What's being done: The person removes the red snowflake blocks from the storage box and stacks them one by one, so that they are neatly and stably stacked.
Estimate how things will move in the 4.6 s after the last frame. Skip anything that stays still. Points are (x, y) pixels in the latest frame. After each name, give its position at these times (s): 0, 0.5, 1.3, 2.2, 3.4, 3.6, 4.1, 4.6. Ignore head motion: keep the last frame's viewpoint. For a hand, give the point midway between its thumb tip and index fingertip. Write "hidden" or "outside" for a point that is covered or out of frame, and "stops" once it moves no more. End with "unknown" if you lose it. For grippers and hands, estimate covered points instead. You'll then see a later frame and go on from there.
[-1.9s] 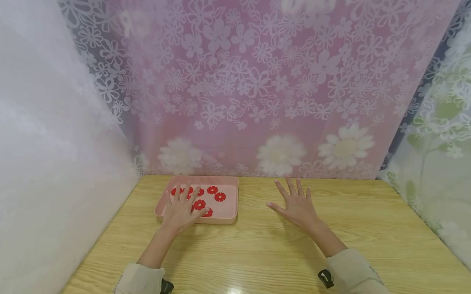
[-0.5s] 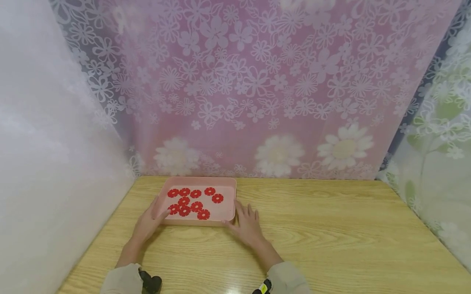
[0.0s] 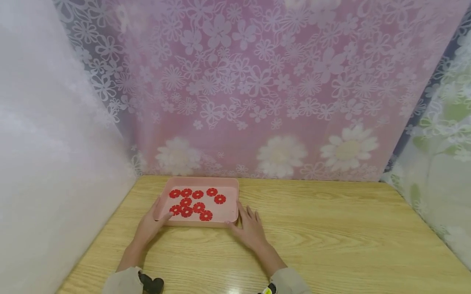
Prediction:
pink plastic tray: (199, 201) (206, 206) (221, 214) (232, 222) stops
red snowflake block: (220, 199) (220, 199) (220, 199) (220, 199) (220, 199) (220, 199) (220, 199) (243, 216)
left hand: (171, 204) (179, 212) (194, 220) (203, 229) (200, 225) unknown

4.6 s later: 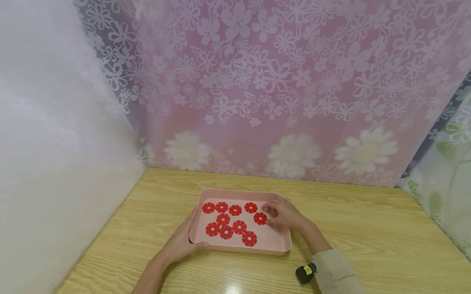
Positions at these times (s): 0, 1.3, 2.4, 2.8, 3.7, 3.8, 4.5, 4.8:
red snowflake block: (261, 219) (262, 220) (260, 221) (260, 221) (260, 221) (260, 221) (269, 214) (281, 211)
right hand: (269, 216) (269, 220) (269, 222) (268, 223) (269, 222) (269, 221) (278, 216) (289, 214)

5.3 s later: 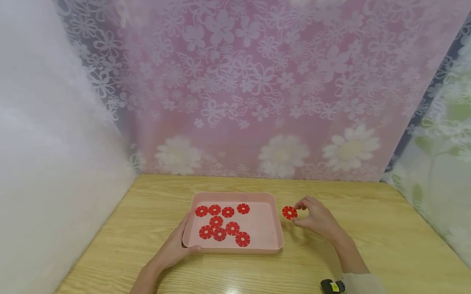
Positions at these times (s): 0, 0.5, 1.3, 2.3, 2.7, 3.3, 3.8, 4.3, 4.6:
red snowflake block: (289, 212) (298, 218) (299, 223) stops
right hand: (298, 215) (306, 221) (306, 225) (307, 224) (301, 214) (259, 203) (249, 205) (251, 206) (252, 208)

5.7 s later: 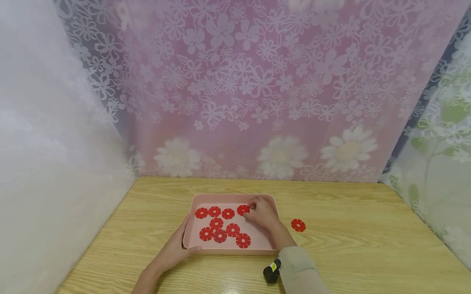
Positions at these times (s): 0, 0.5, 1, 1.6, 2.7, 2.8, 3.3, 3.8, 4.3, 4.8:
red snowflake block: (244, 210) (241, 206) (247, 201) (274, 203) (301, 219) (301, 220) (300, 223) stops
right hand: (250, 210) (249, 208) (255, 203) (282, 206) (309, 221) (309, 222) (308, 224) stops

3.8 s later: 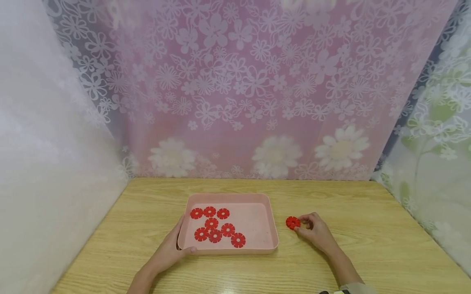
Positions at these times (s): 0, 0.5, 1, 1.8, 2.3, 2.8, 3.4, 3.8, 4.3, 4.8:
right hand: (301, 224) (300, 223) (300, 223) (297, 213) (260, 218) (246, 233) stops

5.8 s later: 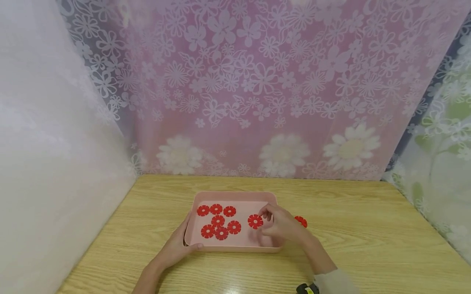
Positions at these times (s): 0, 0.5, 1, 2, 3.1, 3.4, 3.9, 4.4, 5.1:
red snowflake block: (255, 221) (278, 214) (296, 213) (301, 220) stops
right hand: (265, 223) (287, 216) (304, 216) (310, 222) (308, 223) (308, 223) (308, 223) (308, 222) (303, 212)

